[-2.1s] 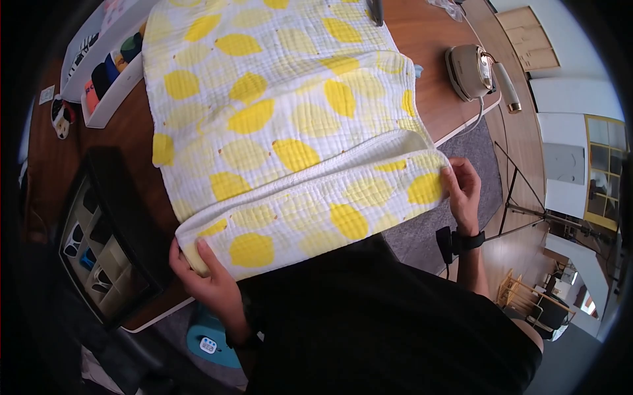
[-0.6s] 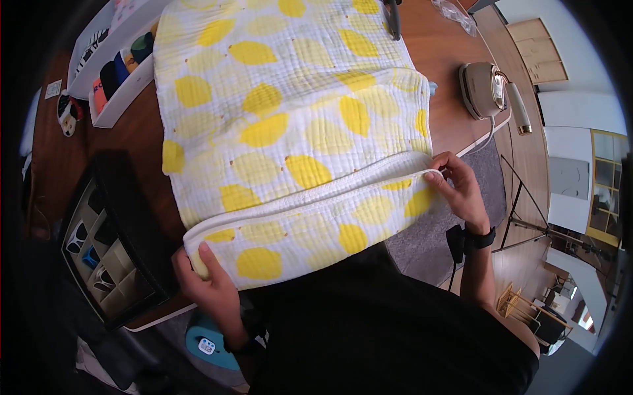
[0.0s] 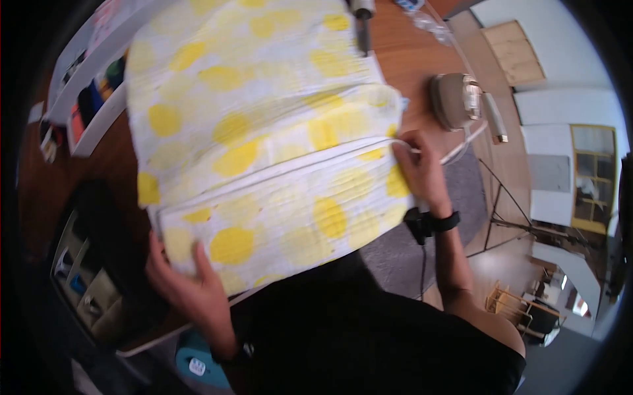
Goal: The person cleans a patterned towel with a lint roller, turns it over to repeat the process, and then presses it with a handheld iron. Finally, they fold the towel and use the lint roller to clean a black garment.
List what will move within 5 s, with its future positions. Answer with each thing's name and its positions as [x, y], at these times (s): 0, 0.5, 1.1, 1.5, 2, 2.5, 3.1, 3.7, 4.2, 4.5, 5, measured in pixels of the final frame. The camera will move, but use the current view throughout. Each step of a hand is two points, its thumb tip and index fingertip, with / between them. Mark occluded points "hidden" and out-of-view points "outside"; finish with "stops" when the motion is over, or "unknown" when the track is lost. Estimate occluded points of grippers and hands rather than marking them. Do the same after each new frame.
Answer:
lemon-patterned towel: [269, 143] [272, 133] [234, 176] [209, 166] [186, 171] [204, 171] [243, 179] [254, 163] [263, 141] [232, 172] [213, 164]
beige handheld iron: [458, 101] [454, 100] [526, 127] [283, 215] [194, 234] [270, 208] [425, 165] [485, 174] [509, 130] [484, 152] [246, 242]
left hand: [198, 246]/[161, 232] [249, 273]/[227, 242] [230, 275]/[205, 258] [220, 279]/[191, 274] [220, 278]/[198, 272] [218, 277]/[191, 270] [214, 281]/[184, 269] [359, 245]/[369, 219] [387, 186]/[392, 150] [328, 275]/[305, 248] [239, 286]/[188, 258]
right hand: [394, 147]/[399, 143] [477, 95]/[489, 97] [545, 178]/[539, 169] [308, 296]/[304, 250] [200, 266]/[183, 245] [277, 239]/[276, 219] [448, 180]/[453, 162] [527, 205]/[541, 191] [550, 169]/[556, 156] [526, 222]/[542, 174] [252, 283]/[237, 243]

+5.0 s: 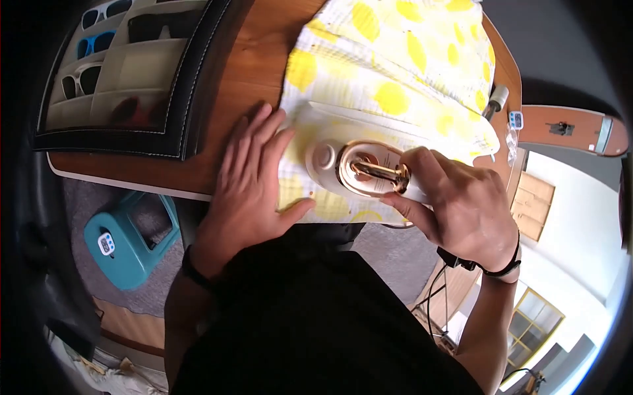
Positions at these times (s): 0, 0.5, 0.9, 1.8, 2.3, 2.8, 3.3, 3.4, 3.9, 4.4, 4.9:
lemon-patterned towel: [396, 94] [394, 98] [389, 106] [384, 114] [385, 113] [382, 121] [383, 116] [381, 117] [384, 120] [392, 128] [393, 130]
beige handheld iron: [354, 166] [335, 164] [390, 177] [493, 212] [342, 206] [384, 206] [382, 190] [339, 201] [339, 248] [419, 213] [478, 228]
left hand: [305, 195]/[292, 127] [307, 195]/[312, 112] [295, 202]/[306, 111] [291, 200]/[305, 116] [292, 214]/[300, 133] [288, 221]/[298, 133] [286, 202]/[299, 131] [285, 201]/[299, 131] [285, 203]/[301, 132] [299, 221]/[298, 131] [289, 202]/[313, 152]
right hand: [391, 202]/[415, 164] [372, 201]/[385, 170] [421, 203]/[437, 191] [504, 221]/[512, 223] [373, 252]/[405, 210] [416, 237]/[426, 216] [407, 238]/[440, 213] [367, 242]/[402, 212] [370, 274]/[385, 252] [440, 236]/[454, 231] [487, 241]/[495, 248]

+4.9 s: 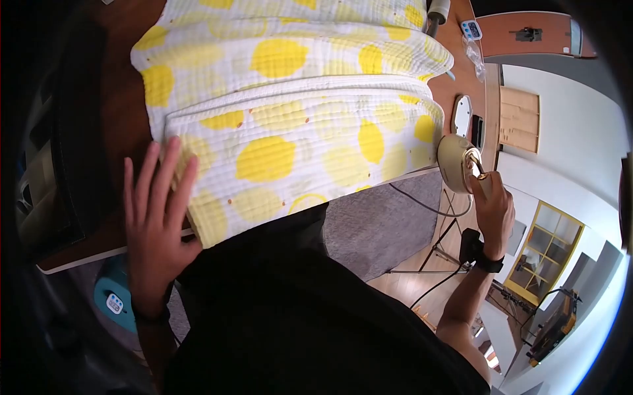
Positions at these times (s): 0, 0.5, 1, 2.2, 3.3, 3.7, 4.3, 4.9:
lemon-patterned towel: [292, 89] [286, 78] [257, 78] [226, 59] [266, 25] [242, 71] [272, 25] [272, 33]
beige handheld iron: [459, 164] [455, 129] [474, 121] [185, 173] [173, 100] [168, 166] [174, 95] [191, 111]
left hand: [208, 218]/[197, 162] [209, 221]/[214, 198] [178, 155]/[164, 155] [152, 197]/[135, 179] [149, 193]/[144, 197] [153, 194]/[140, 207] [151, 193]/[143, 203] [150, 194]/[149, 196]
right hand: [473, 177]/[486, 183] [471, 143]/[482, 143] [499, 160]/[497, 154] [221, 206]/[247, 154] [211, 114]/[247, 64] [208, 193]/[229, 155] [225, 120]/[261, 65] [217, 117]/[261, 88]

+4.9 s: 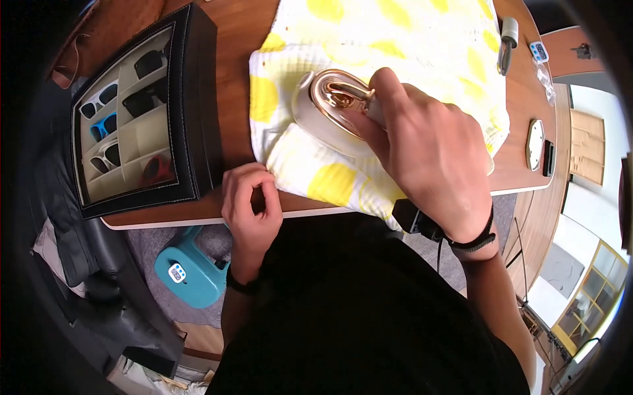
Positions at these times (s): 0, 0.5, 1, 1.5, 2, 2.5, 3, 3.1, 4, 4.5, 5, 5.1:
lemon-patterned towel: [386, 54] [396, 50] [393, 50] [358, 89] [364, 72] [383, 100] [376, 95] [373, 97] [382, 87] [395, 68] [403, 57] [402, 57]
beige handheld iron: [331, 109] [309, 90] [288, 84] [416, 130] [370, 116] [434, 188] [464, 133] [474, 122] [515, 154] [488, 126] [518, 108] [522, 102]
left hand: [265, 174]/[267, 175] [312, 184]/[310, 169] [336, 181]/[332, 164] [331, 182]/[321, 172] [345, 189]/[321, 173] [353, 180]/[326, 168] [329, 168]/[297, 157] [322, 164]/[290, 154] [317, 159]/[289, 153] [401, 207]/[394, 165] [404, 214]/[406, 149] [405, 214]/[402, 140]
right hand: [355, 118]/[390, 102] [349, 93]/[369, 90] [334, 92]/[346, 79] [450, 156]/[465, 131] [399, 125]/[422, 121] [466, 202]/[474, 192] [488, 132]/[497, 136] [499, 121]/[506, 125] [526, 152]/[537, 162] [508, 128]/[517, 135] [538, 104]/[542, 120] [543, 100]/[545, 117]

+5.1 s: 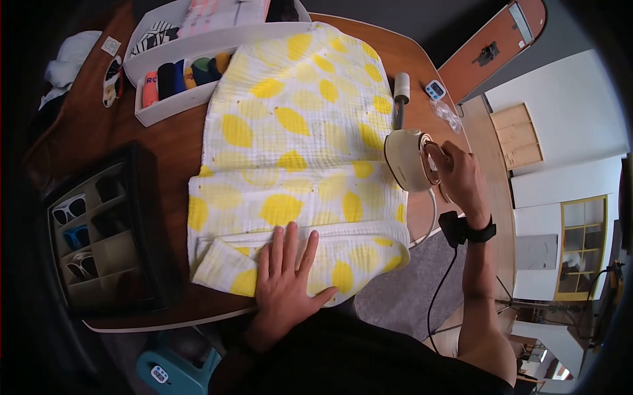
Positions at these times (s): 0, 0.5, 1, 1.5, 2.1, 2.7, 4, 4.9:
lemon-patterned towel: [300, 166] [290, 172] [256, 158] [265, 180] [303, 147] [288, 168] [294, 153] [300, 148]
beige handheld iron: [410, 160] [371, 186] [280, 174] [216, 134] [195, 168] [360, 178] [360, 50] [361, 42]
left hand: [334, 288]/[312, 234] [332, 256]/[305, 232] [328, 251]/[298, 215] [328, 254]/[304, 218] [332, 256]/[311, 221] [338, 272]/[320, 223] [339, 284]/[335, 242] [341, 282]/[336, 243]
right hand: [428, 149]/[437, 160] [386, 169]/[396, 168] [288, 164]/[307, 155] [214, 120]/[236, 110] [198, 159]/[213, 151] [379, 163]/[394, 168] [363, 29]/[376, 36] [367, 24]/[376, 29]

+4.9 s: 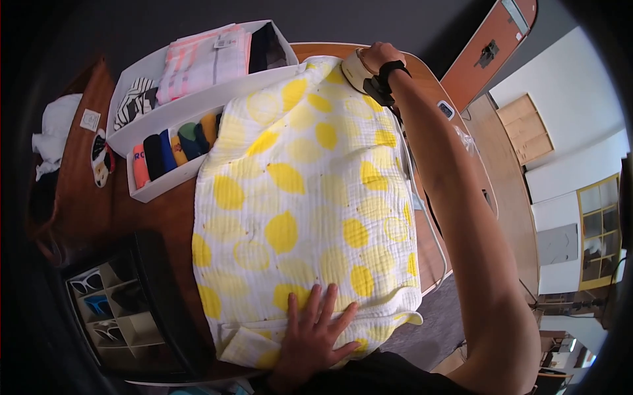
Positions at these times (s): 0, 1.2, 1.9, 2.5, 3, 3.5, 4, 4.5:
lemon-patterned towel: [307, 212] [301, 236] [299, 230] [296, 234] [297, 238] [287, 252] [275, 240] [271, 243]
beige handheld iron: [358, 71] [376, 212] [364, 204] [346, 176] [322, 192] [314, 242] [303, 279] [298, 280]
left hand: [360, 343]/[353, 308] [356, 342]/[349, 309] [355, 339]/[348, 306] [356, 340]/[349, 307] [356, 340]/[349, 306] [356, 338]/[350, 304] [342, 328]/[346, 303] [347, 317]/[344, 288]
right hand: [362, 50]/[372, 53] [395, 188]/[400, 192] [380, 204]/[395, 200] [358, 167]/[375, 165] [355, 203]/[359, 184] [357, 255]/[352, 232] [330, 294]/[330, 268] [330, 284]/[332, 267]

